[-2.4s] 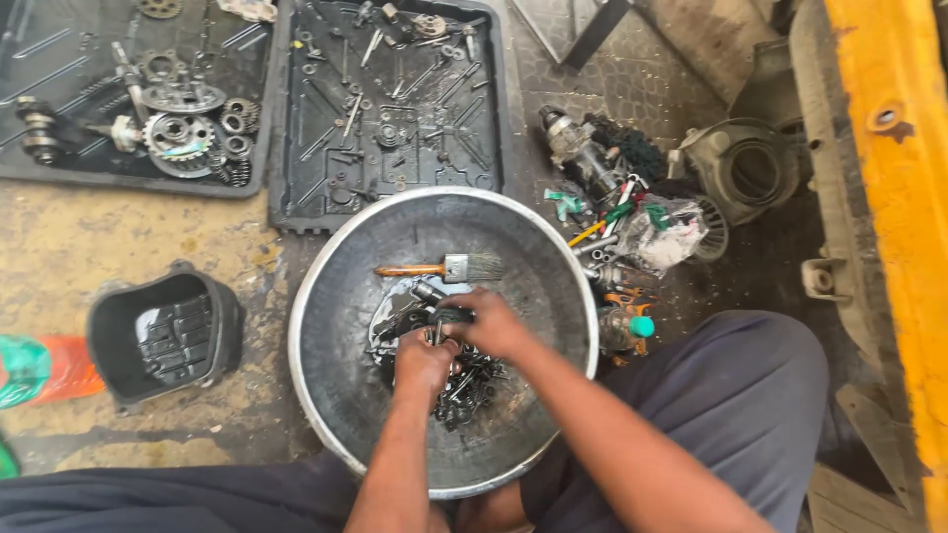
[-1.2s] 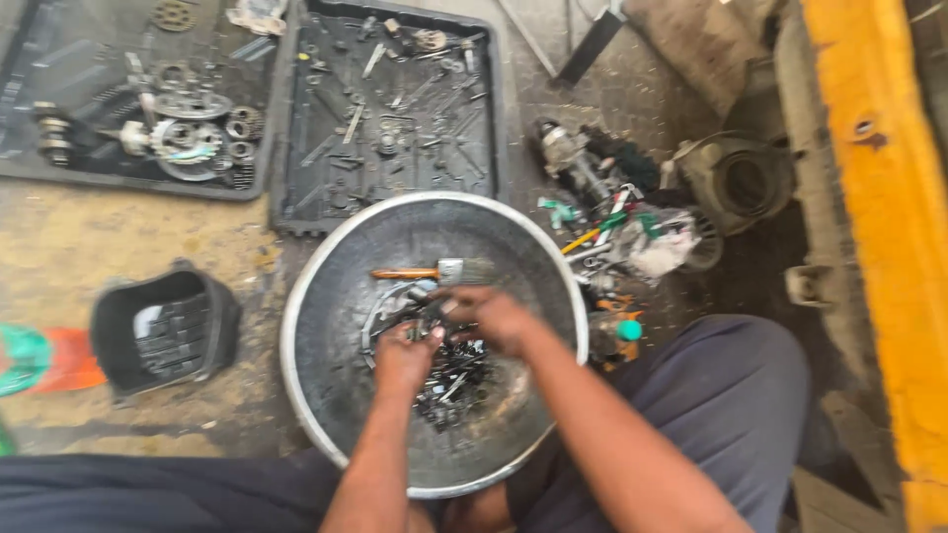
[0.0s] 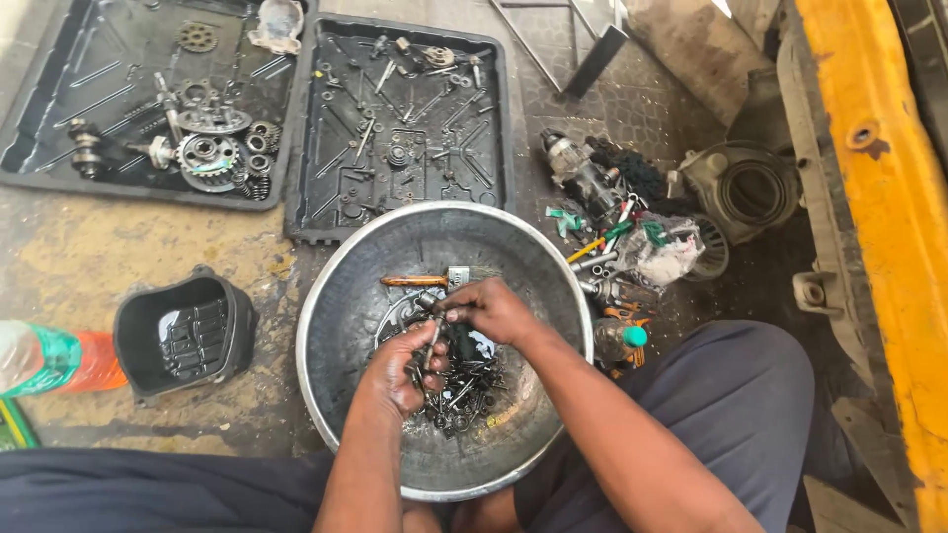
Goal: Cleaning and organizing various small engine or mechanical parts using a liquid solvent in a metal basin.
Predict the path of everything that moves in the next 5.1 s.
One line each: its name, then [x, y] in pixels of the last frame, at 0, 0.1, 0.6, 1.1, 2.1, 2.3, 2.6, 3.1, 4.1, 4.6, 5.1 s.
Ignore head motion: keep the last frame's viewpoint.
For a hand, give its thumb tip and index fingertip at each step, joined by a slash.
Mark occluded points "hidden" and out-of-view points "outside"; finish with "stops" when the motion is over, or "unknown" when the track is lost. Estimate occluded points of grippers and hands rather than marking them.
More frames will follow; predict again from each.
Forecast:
black scrubbing rag: [459, 338] [459, 340] [452, 344] [462, 332] [454, 331] [476, 352] [451, 362] [477, 374] stops
bunch of long metal bolts: [425, 358] [427, 355] [425, 370] [436, 371] [433, 350] [430, 348] [431, 332] [404, 335] [440, 361] [437, 355] [435, 348]
clear plastic bottle of yellowish solvent: [618, 341] [618, 341] [618, 341] [618, 341] [618, 341] [618, 341] [618, 341] [618, 341] [623, 357] [625, 363] [758, 184]
left hand: [427, 320]/[435, 324] [438, 329]/[439, 334] [432, 331]/[441, 335] [451, 348]/[441, 333] [422, 318]/[427, 323] [421, 319]/[412, 313] [445, 323]/[438, 318] [409, 320]/[399, 324] [436, 321]/[441, 328] [437, 351]/[426, 323] [435, 315]/[434, 310]
right hand: [449, 318]/[440, 305] [448, 317]/[440, 309] [447, 334]/[435, 319] [458, 301]/[459, 306] [456, 330]/[456, 316] [478, 347]/[480, 343] [455, 366]/[449, 344] [499, 378]/[488, 354] [586, 360]/[590, 337] [617, 364]/[626, 354] [732, 233]/[713, 207]

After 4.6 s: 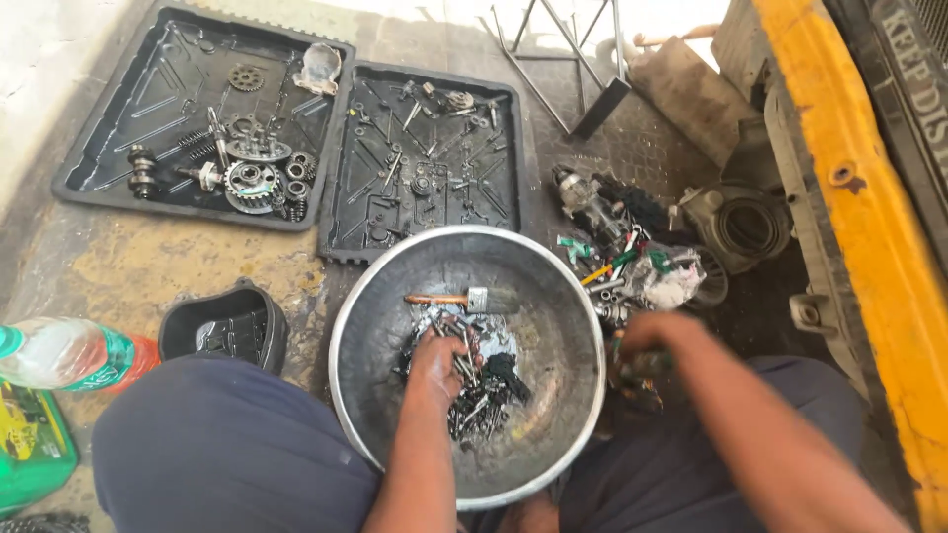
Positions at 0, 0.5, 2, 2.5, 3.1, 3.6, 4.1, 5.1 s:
bunch of long metal bolts: [464, 352] [463, 344] [459, 352] [461, 351] [456, 331] [455, 334] [456, 332] [452, 345]
clear plastic bottle of yellowish solvent: [634, 366] [747, 187] [551, 241] [534, 251] [537, 247] [532, 251] [532, 248] [525, 261]
left hand: [464, 348]/[454, 324] [463, 314]/[462, 311] [468, 316]/[460, 321] [471, 330]/[462, 318] [473, 329]/[467, 322] [475, 332]/[459, 318] [480, 336]/[468, 318] [460, 314]/[457, 308]
right hand: [627, 364]/[635, 357] [720, 220]/[705, 203] [508, 285]/[517, 250] [499, 296]/[510, 256] [497, 291]/[507, 256] [496, 297]/[503, 260] [497, 293]/[505, 256] [492, 310]/[495, 270]

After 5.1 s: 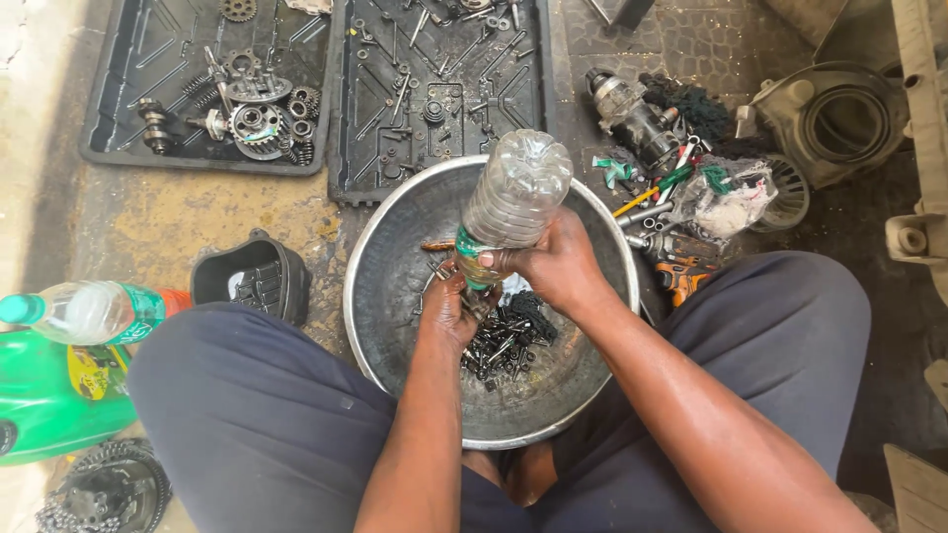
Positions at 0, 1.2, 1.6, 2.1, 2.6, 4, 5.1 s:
clear plastic bottle of yellowish solvent: [511, 206] [512, 218] [502, 224] [554, 190] [540, 194] [534, 201] [543, 189]
left hand: [472, 260]/[471, 254] [415, 249]/[475, 259] [473, 267]/[465, 251] [477, 262]/[477, 269] [490, 268]/[473, 258] [476, 264]/[481, 265] [468, 257]/[466, 252]
right hand: [484, 262]/[489, 216] [486, 269]/[495, 229] [471, 276]/[483, 232] [515, 227]/[530, 187] [502, 237]/[517, 192] [495, 249]/[508, 206] [506, 239]/[519, 194]

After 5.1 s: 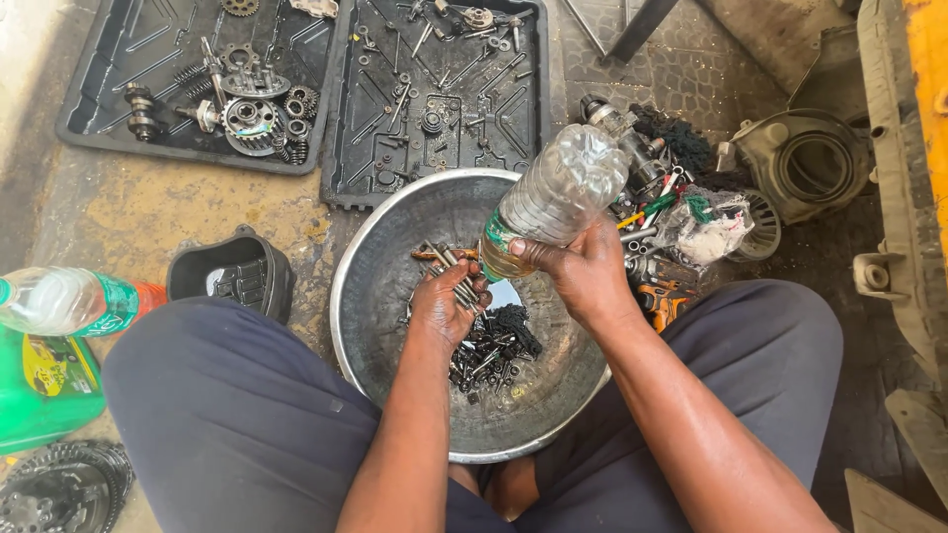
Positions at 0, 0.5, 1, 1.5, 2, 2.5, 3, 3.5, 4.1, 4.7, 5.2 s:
bunch of long metal bolts: [458, 281] [466, 262] [482, 275] [487, 274] [480, 297] [480, 298] [473, 289] [475, 294] [486, 299] [481, 294] [475, 304]
clear plastic bottle of yellowish solvent: [552, 200] [573, 193] [583, 187] [601, 179] [612, 178] [600, 181] [552, 202] [570, 193] [565, 201] [633, 200] [677, 322]
left hand: [464, 262]/[462, 257] [494, 264]/[477, 262] [498, 283]/[497, 264] [502, 286]/[508, 267] [469, 255]/[493, 261] [469, 257]/[496, 261] [476, 279]/[475, 252] [486, 262]/[482, 267] [503, 278]/[496, 269] [478, 269]/[479, 269] [474, 279]/[472, 279]
right hand: [513, 247]/[528, 203] [526, 236]/[544, 197] [533, 231]/[552, 194] [548, 220]/[567, 182] [553, 217]/[577, 178] [539, 223]/[557, 187] [507, 252]/[520, 209] [519, 242]/[534, 199] [519, 246]/[533, 200] [641, 180]/[626, 197] [669, 317]/[685, 303]

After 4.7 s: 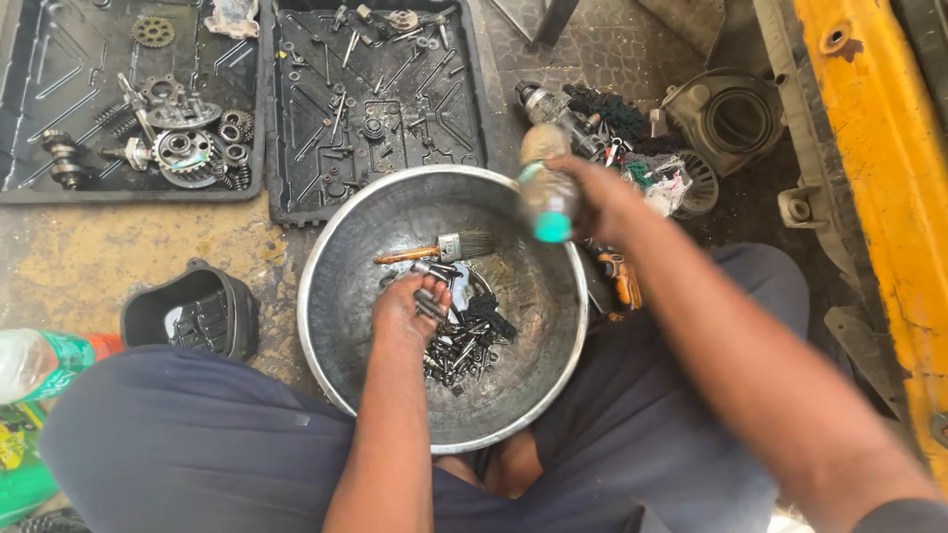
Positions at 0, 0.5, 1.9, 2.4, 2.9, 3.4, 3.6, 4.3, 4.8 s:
black scrubbing rag: [489, 314] [489, 314] [489, 314] [489, 314] [489, 314] [489, 314] [489, 314] [452, 263] [431, 256]
bunch of long metal bolts: [427, 298] [422, 308] [357, 240] [129, 100] hidden hidden hidden hidden hidden
clear plastic bottle of yellowish solvent: [547, 181] [616, 289] hidden hidden hidden hidden [594, 245] stops
small metal engine housing: hidden hidden hidden hidden hidden [411, 282] [409, 263] [388, 278] [405, 282]
left hand: [419, 274]/[420, 274] [417, 284]/[415, 285] [337, 195]/[345, 200] [138, 108]/[118, 108] [104, 114]/[112, 119] [394, 228]/[368, 230] [441, 267]/[380, 251] [357, 260]/[376, 246] [372, 261]/[405, 253]
right hand: [552, 160]/[544, 179] [608, 285]/[622, 269] [499, 305]/[488, 276] [535, 283]/[522, 268] [499, 272]/[480, 248] [507, 278]/[492, 244] [507, 289]/[495, 260] [461, 275]/[456, 271] [430, 275]/[427, 255]

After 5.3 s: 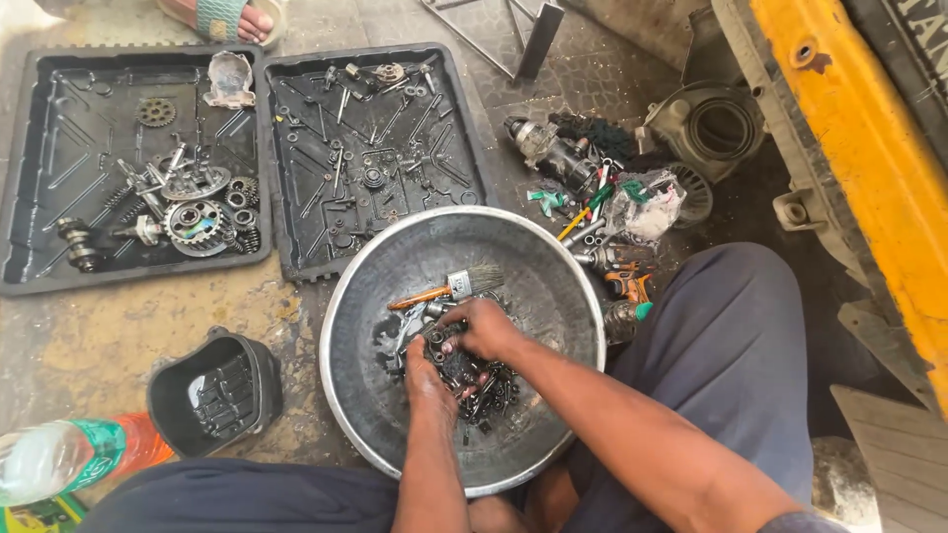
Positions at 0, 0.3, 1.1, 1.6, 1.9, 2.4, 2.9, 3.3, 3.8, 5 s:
black scrubbing rag: [449, 329] [455, 355] [443, 317] [454, 333] [441, 314] [438, 308] [494, 325] [481, 347] [445, 328] hidden
small metal engine housing: [443, 349] [433, 345] [439, 344] [440, 344] [446, 348] [455, 349] [444, 357] [435, 371] [448, 349] hidden
left hand: [417, 333]/[442, 332] [407, 339]/[430, 330] [417, 331]/[442, 323] [418, 332]/[439, 328] [422, 327]/[444, 323] [423, 324]/[444, 324] [419, 335]/[432, 338] [408, 338]/[443, 349] [433, 340]/[457, 345] [447, 343]/[460, 352]
right hand: [450, 351]/[442, 324] [454, 374]/[448, 347] [445, 321]/[445, 312] [456, 339]/[458, 327] [450, 322]/[454, 315] [447, 310]/[446, 300] [495, 306]/[495, 299] [483, 348]/[482, 339] [443, 320]/[449, 313] [468, 366]/[452, 344]

